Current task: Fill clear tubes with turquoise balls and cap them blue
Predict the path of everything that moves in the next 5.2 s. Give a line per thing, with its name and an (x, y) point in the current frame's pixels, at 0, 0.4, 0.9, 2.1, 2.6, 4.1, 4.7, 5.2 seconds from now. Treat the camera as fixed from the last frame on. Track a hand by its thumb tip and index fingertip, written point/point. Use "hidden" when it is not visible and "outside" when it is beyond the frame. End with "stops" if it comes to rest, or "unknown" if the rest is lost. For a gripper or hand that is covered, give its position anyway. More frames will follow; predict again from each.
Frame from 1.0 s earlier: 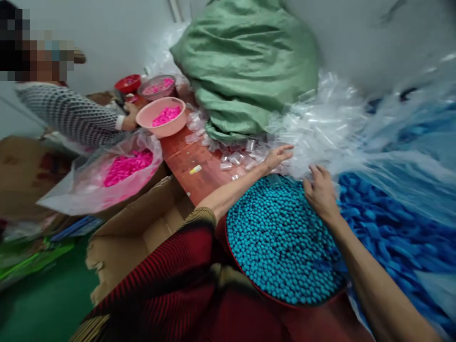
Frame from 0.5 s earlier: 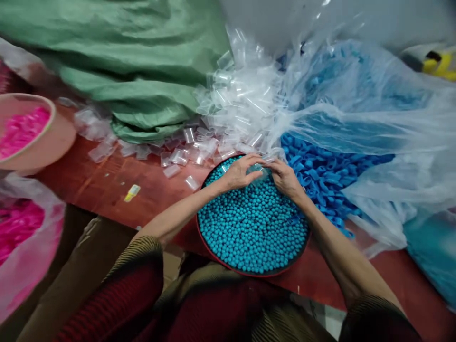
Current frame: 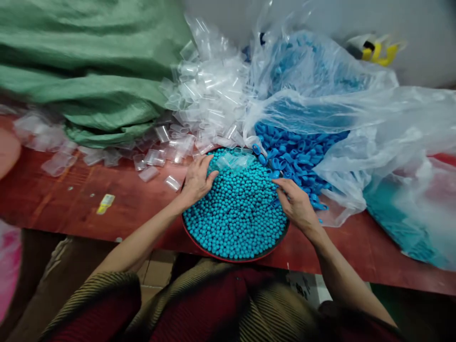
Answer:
bunch of clear plastic tubes: (234, 161) (229, 162) (234, 196) (238, 219) (242, 220) (224, 207) (221, 208) (227, 205)
left hand: (216, 171)/(213, 156) (221, 177)/(223, 169) (230, 191)/(226, 182) (223, 218)/(233, 210) (232, 216)/(238, 207) (222, 217)/(225, 199) (215, 216)/(221, 200) (223, 214)/(224, 183)
right hand: (278, 188)/(268, 179) (239, 168)/(232, 159) (239, 213)/(235, 214) (250, 224)/(257, 232) (248, 233)/(249, 235) (225, 195)/(213, 191) (231, 181)/(223, 174) (230, 196)/(220, 195)

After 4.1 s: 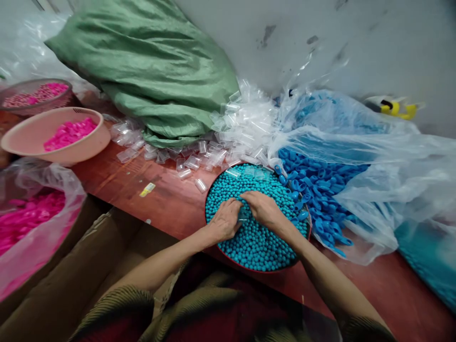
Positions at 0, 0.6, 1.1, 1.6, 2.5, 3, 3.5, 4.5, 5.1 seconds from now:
bunch of clear plastic tubes: (244, 213) (240, 213) (246, 212) (246, 211) (248, 205) (250, 205) (235, 203) (247, 198) (249, 205)
left hand: (239, 223)/(245, 206) (233, 221)/(241, 206) (241, 221)/(247, 192) (245, 223)/(247, 200) (249, 222)/(249, 194) (246, 220)/(249, 191) (231, 210)/(237, 193) (258, 210)/(250, 183) (252, 209)/(251, 203)
right hand: (247, 201)/(236, 197) (254, 189)/(247, 183) (251, 203)/(241, 201) (239, 198)/(235, 186) (255, 196)/(247, 186) (258, 201)/(251, 196) (274, 190)/(268, 187) (252, 189)/(249, 183) (290, 188)/(294, 186)

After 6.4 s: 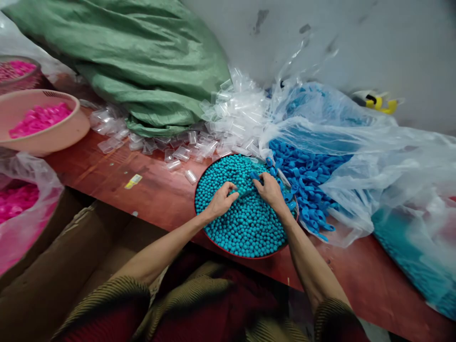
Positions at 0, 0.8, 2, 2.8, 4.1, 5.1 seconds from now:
clear plastic tube: (236, 194) (237, 195) (244, 198) (243, 201) hidden (153, 185)
blue plastic cap: (255, 181) (244, 188) (249, 192) (249, 198) hidden (158, 177)
left hand: (237, 193)/(236, 191) (243, 194)/(246, 187) (247, 198)/(250, 183) (247, 202)/(250, 194) (190, 190)/(190, 182) (241, 193)/(240, 189)
right hand: (254, 178)/(255, 179) (249, 190)/(243, 185) (255, 192)/(249, 189) (259, 199)/(254, 184) (276, 192)/(270, 189) (257, 189)/(259, 190)

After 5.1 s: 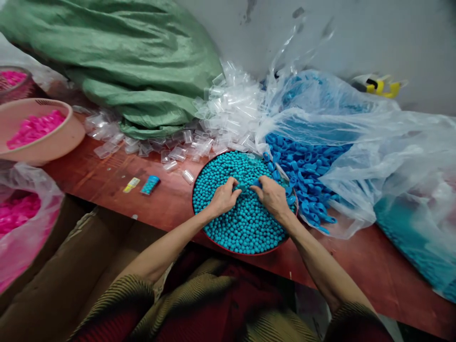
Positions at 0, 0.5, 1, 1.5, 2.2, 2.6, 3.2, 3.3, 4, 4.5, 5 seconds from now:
clear plastic tube: hidden (234, 190) (236, 194) (238, 195) (237, 196) (236, 200) (239, 200) (241, 206) (193, 199) (159, 194) (159, 194)
blue plastic cap: (255, 185) (241, 183) (241, 187) (244, 187) (243, 189) (241, 195) (242, 191) (240, 192) (193, 189) (164, 186) (164, 186)
blue plastic cap: hidden hidden hidden hidden hidden hidden hidden hidden hidden (267, 175) (243, 187)
left hand: (238, 190)/(238, 186) (240, 191)/(240, 186) (241, 194)/(242, 179) (242, 196)/(242, 181) (245, 198)/(245, 180) (243, 199)/(245, 188) (244, 200)/(244, 183) (244, 200)/(244, 183) (196, 194)/(196, 184) (228, 187)/(227, 182) (240, 189)/(239, 185)
right hand: (255, 185)/(258, 186) (248, 185)/(242, 178) (248, 187)/(244, 185) (253, 186)/(251, 186) (251, 191)/(247, 189) (248, 196)/(244, 196) (238, 206)/(241, 183) (232, 212)/(241, 183) (256, 190)/(261, 178) (265, 179)/(266, 174) (250, 191)/(247, 181)

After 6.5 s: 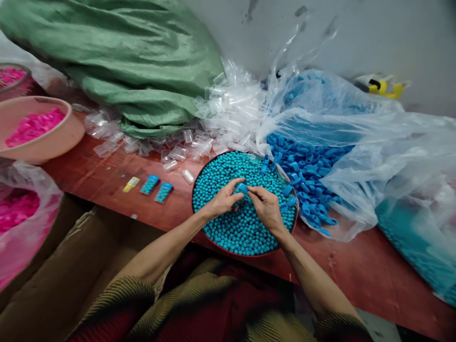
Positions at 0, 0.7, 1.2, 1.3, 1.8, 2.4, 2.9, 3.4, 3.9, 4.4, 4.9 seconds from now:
clear plastic tube: (237, 194) (236, 199) (240, 208) (241, 210) (202, 205) (159, 199) stops
blue plastic cap: (242, 188) (242, 193) (239, 196) (240, 197) (187, 187) (164, 191) stops
clear plastic tube: hidden hidden hidden hidden hidden hidden hidden (236, 182) (236, 187) (236, 193) (238, 197)
blue plastic cap: hidden hidden hidden hidden hidden hidden (256, 179) (255, 181) (243, 182) (241, 188) (243, 190)
left hand: (245, 194)/(246, 180) (244, 199)/(244, 189) (245, 199)/(246, 191) (246, 200)/(246, 195) (190, 192)/(190, 182) (237, 183)/(235, 175) (240, 185)/(238, 180) (240, 183)/(240, 181) (243, 189)/(243, 175) (242, 193)/(243, 185) (244, 198)/(244, 189)
right hand: (249, 192)/(244, 189) (251, 193)/(250, 182) (230, 213)/(240, 186) (230, 213)/(239, 189) (247, 197)/(245, 189) (263, 174)/(266, 168) (258, 183)/(255, 178) (258, 184)/(253, 178) (247, 184)/(244, 186) (248, 194)/(243, 194) (247, 191)/(242, 185)

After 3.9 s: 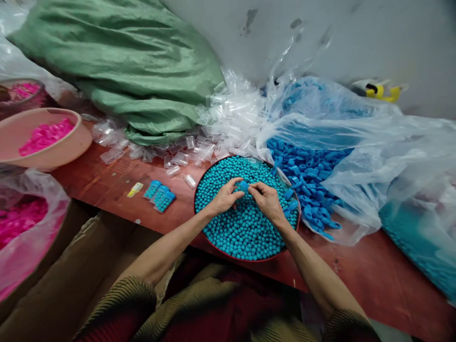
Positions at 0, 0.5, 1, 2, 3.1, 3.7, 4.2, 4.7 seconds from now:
clear plastic tube: (237, 191) (237, 197) (239, 201) hidden (173, 203) stops
blue plastic cap: (244, 186) (242, 192) (244, 194) (178, 191) (178, 195) stops
clear plastic tube: hidden hidden hidden hidden (237, 186) (236, 191) (237, 195) (239, 199)
blue plastic cap: hidden hidden hidden hidden (244, 181) (241, 186) (243, 190) (246, 194)
left hand: (244, 193)/(244, 180) (244, 197)/(245, 189) (246, 202)/(245, 193) (182, 192)/(181, 183) (240, 187)/(242, 183) (243, 191)/(243, 180) (244, 195)/(246, 186) (245, 197)/(246, 190)
right hand: (248, 188)/(245, 190) (249, 198)/(244, 198) (249, 195)/(243, 189) (271, 165)/(280, 162) (251, 185)/(244, 177) (247, 187)/(241, 185) (249, 195)/(241, 191) (255, 193)/(250, 184)

